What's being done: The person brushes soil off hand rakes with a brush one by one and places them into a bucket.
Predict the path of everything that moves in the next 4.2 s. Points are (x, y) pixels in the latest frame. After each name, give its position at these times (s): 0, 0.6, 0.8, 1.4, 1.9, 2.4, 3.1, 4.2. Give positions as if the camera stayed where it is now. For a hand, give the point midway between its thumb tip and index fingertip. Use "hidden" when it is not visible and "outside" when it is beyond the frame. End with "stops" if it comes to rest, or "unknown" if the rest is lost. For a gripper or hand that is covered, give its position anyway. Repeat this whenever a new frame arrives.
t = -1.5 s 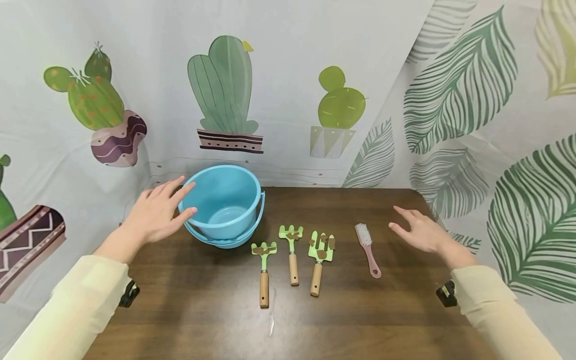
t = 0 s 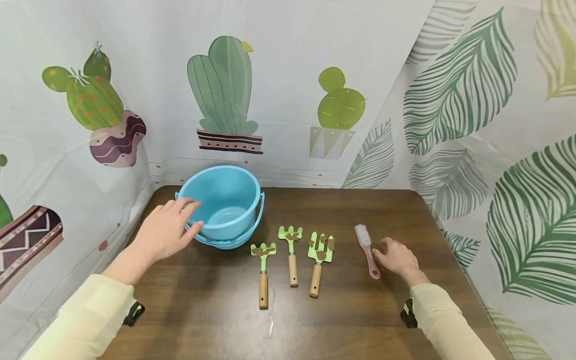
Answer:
left hand: (201, 214) (212, 222) (215, 224) (235, 237) (240, 248) (244, 253) (243, 257) (246, 260)
right hand: (381, 247) (375, 252) (374, 255) (375, 256) (376, 259) (377, 257) (373, 255) (367, 262)

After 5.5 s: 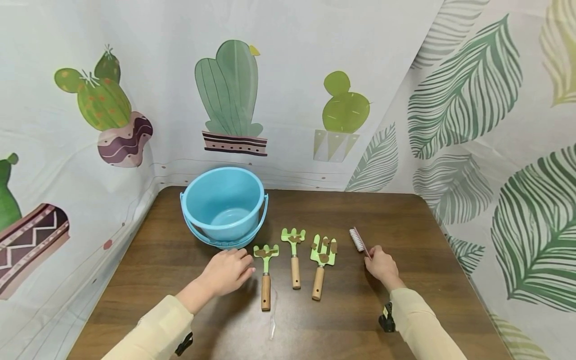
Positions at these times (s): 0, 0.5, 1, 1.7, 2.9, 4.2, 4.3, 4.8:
green hand rake with wooden handle: (266, 275) (266, 275) (266, 275) (266, 275) (267, 274) (258, 270) stops
left hand: (252, 268) (253, 271) (255, 275) (259, 278) (270, 283) (253, 280) (252, 279) (248, 275)

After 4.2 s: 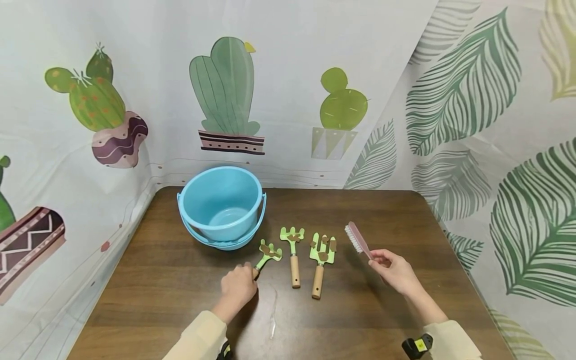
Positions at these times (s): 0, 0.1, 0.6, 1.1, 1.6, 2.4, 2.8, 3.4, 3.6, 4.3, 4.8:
pink scrub brush with white bristles: (364, 249) (365, 249) (364, 249) (362, 251) (359, 251) (345, 245) (331, 243) (315, 246) (312, 248) (306, 248) (307, 245)
green hand rake with wooden handle: (256, 270) (256, 269) (253, 267) (252, 265) (252, 264) (261, 261) (269, 260) (275, 258) (277, 258) (280, 258) (282, 258)
left hand: (252, 280) (252, 279) (247, 275) (247, 271) (245, 271) (255, 268) (262, 267) (268, 266) (271, 267) (275, 267) (277, 268)
right hand: (373, 260) (373, 260) (374, 261) (370, 262) (367, 262) (354, 256) (341, 253) (325, 255) (321, 257) (315, 257) (316, 252)

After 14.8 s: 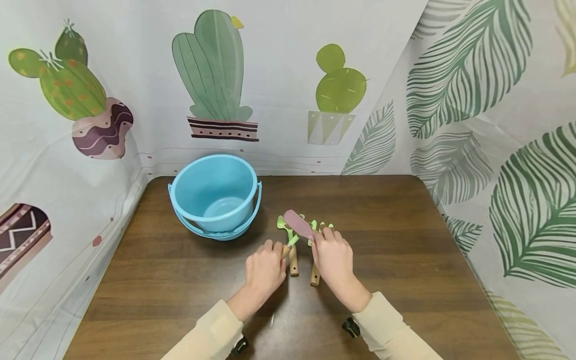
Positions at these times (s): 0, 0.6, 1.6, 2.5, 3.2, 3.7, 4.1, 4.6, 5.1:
right hand: (316, 238) (319, 243) (321, 246) (317, 238) (320, 246) (323, 249) (324, 248) (320, 243) (318, 243)

